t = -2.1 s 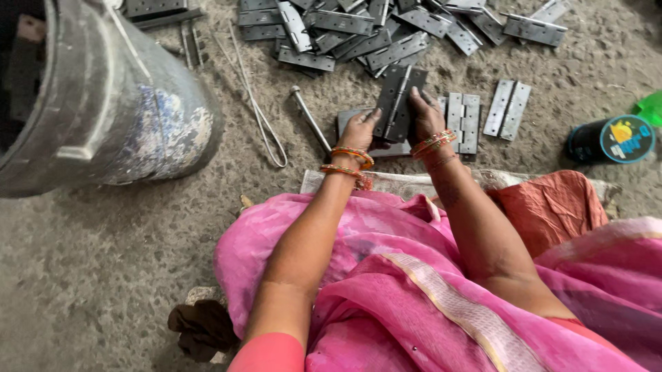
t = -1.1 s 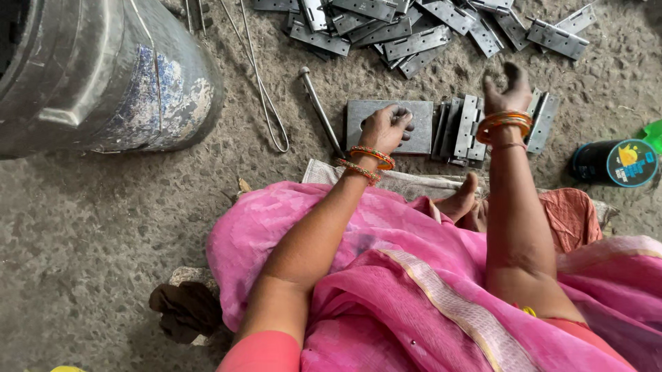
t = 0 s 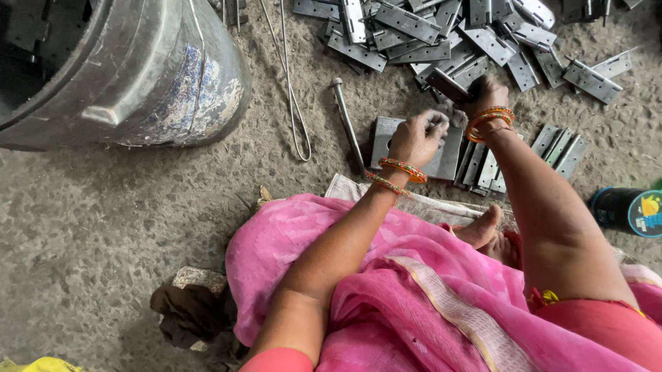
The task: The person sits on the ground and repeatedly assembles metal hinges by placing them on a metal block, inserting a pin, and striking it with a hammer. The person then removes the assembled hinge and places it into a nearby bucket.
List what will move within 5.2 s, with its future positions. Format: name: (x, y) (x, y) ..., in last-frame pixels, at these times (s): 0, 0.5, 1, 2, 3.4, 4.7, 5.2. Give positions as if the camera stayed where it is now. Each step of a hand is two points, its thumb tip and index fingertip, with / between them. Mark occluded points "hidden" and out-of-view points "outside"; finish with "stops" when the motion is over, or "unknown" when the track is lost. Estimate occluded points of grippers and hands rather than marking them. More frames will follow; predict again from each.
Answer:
steel butt hinge: (449, 86) (452, 126) (438, 73) (442, 137) hidden (542, 156) (542, 156)
steel butt hinge: hidden hidden hidden hidden hidden (450, 99) (389, 108)
left hand: (448, 123)/(446, 122) (425, 129)/(433, 97) (435, 102)/(423, 80) (437, 131)/(421, 134) (452, 132)/(443, 127) (429, 112)/(420, 112) (404, 112)/(398, 115)
right hand: (449, 97)/(471, 82) (464, 98)/(458, 107) (468, 120)/(451, 122) (451, 122)/(441, 123) (455, 78)/(463, 38) (457, 96)/(467, 91) (430, 116)/(414, 133)

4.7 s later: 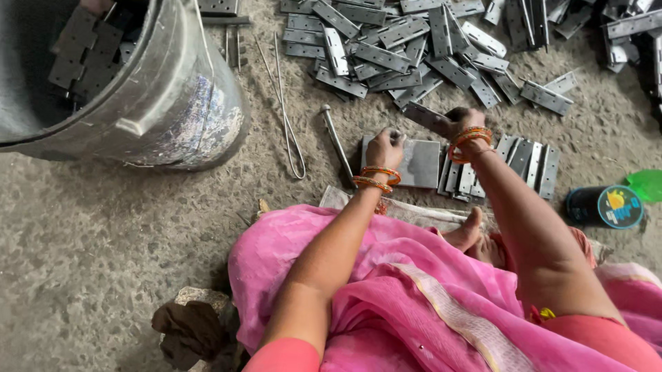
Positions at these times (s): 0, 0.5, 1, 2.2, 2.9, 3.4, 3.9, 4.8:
long steel bolt used as a hammer: (338, 145) (338, 145) (338, 145) (338, 145) (338, 145) (336, 140) (328, 143) (423, 151)
steel butt hinge: (426, 119) (374, 129) (369, 128) (438, 142) (426, 139) (431, 136) (418, 143) (422, 142)
left hand: (408, 130)/(401, 131) (387, 131)/(382, 136) (369, 147)/(365, 117) (425, 159)/(419, 136) (413, 127)/(411, 116) (344, 152)/(336, 151) (332, 144)/(335, 149) (399, 166)/(401, 150)
right hand: (432, 116)/(440, 112) (409, 133)/(397, 150) (422, 135)/(411, 138) (452, 128)/(431, 132) (443, 124)/(435, 125) (434, 129)/(435, 124) (413, 140)/(413, 127) (414, 143)/(415, 133)

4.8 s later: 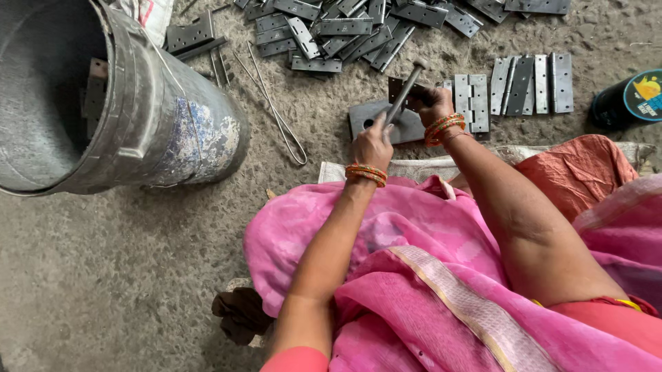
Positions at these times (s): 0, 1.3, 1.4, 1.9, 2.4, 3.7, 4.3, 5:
long steel bolt used as a hammer: (400, 101) (233, 57) (197, 48) (361, 75) (397, 96) (380, 127) (334, 123) (338, 110)
steel butt hinge: (410, 94) (408, 97) (409, 97) (410, 99) (409, 103) (408, 111) (414, 95) (519, 72)
left hand: (389, 124)/(387, 108) (312, 54)/(302, 25) (293, 80)/(277, 52) (361, 98)/(357, 87) (389, 124)/(382, 105) (373, 140)/(368, 137) (340, 124)/(340, 132) (360, 100)/(356, 98)
right hand: (403, 97)/(399, 87) (404, 95)/(401, 88) (404, 98)/(401, 89) (404, 101)/(404, 93) (404, 101)/(401, 93) (413, 124)/(426, 111) (420, 95)/(425, 91) (508, 49)/(525, 36)

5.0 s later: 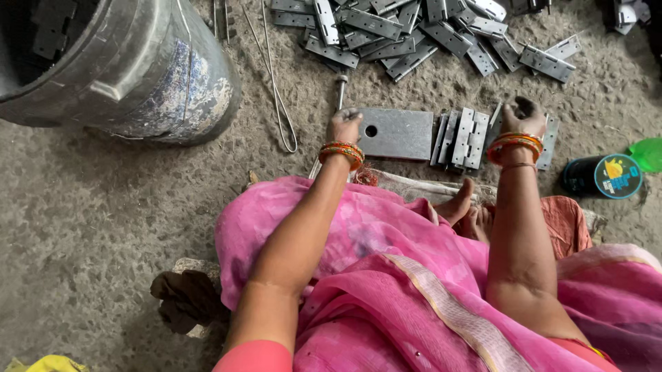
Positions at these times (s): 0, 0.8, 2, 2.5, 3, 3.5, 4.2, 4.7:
left hand: (365, 104)/(361, 101) (369, 43)/(372, 39) unknown
right hand: (505, 99)/(521, 92) (399, 53)/(400, 12) unknown

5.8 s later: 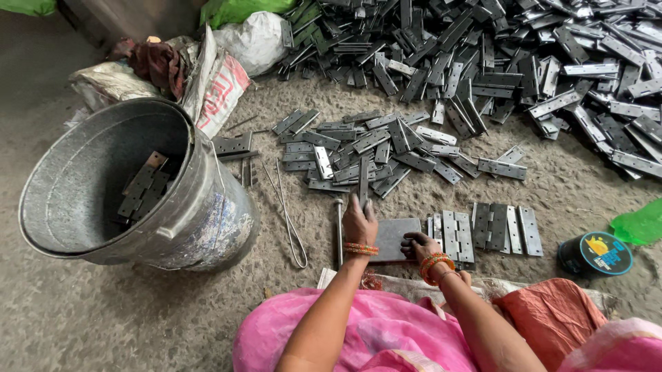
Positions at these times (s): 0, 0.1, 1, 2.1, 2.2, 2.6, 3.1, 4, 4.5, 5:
long steel bolt used as a hammer: (339, 232) (339, 232) (339, 232) (339, 232) (339, 232) (339, 229) (336, 226) (383, 227) (386, 238) (390, 235)
steel butt hinge: (363, 182) (366, 194) (402, 221) (413, 231) (410, 224) (400, 234) (397, 234) (401, 236) (400, 236) (412, 238)
left hand: (370, 198)/(361, 196) (372, 213)/(364, 206) (403, 231)/(390, 229) (380, 231)/(373, 228) (361, 230)/(355, 229) (337, 245)/(331, 241) (341, 223)/(345, 238) (383, 237)/(375, 247) (385, 246)/(376, 257) (375, 254)/(368, 265)
right hand: (406, 233)/(398, 229) (404, 233)/(397, 226) (411, 200)/(395, 206) (399, 225)/(420, 212) (405, 227)/(415, 211) (406, 243)/(414, 233) (406, 242)/(410, 237) (405, 248)/(407, 241) (407, 249)/(412, 241) (408, 251)/(427, 241)

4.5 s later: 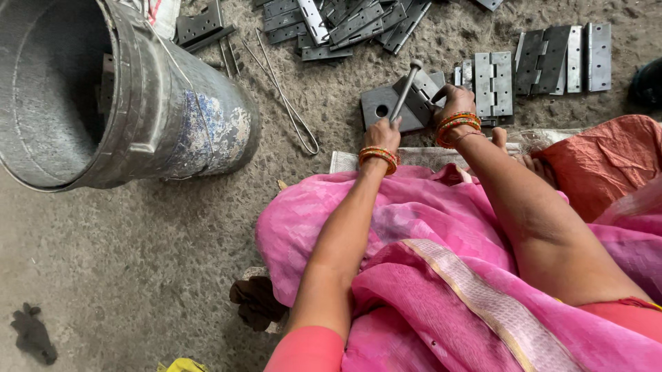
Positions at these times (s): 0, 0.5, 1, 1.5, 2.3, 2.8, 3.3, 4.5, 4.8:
long steel bolt used as a hammer: (402, 98) (407, 95) (410, 119) (385, 109) (410, 64) (354, 45) (424, 85) (354, 64) (164, 238)
steel butt hinge: (421, 93) (436, 93) (445, 93) (436, 85) (421, 87) stops
left hand: (403, 109)/(394, 123) (391, 121)/(385, 134) (403, 129)/(391, 143) (381, 115)/(372, 129) (403, 94)/(394, 76) (357, 76)/(358, 56) (411, 111)/(404, 111) (358, 78)/(361, 70) (341, 134)/(340, 111)
right hand: (431, 108)/(437, 97) (432, 110)/(456, 92) (435, 110)/(460, 94) (424, 84)/(430, 85) (416, 87)/(423, 83) (415, 88)/(421, 86) (418, 91)/(427, 85) stops

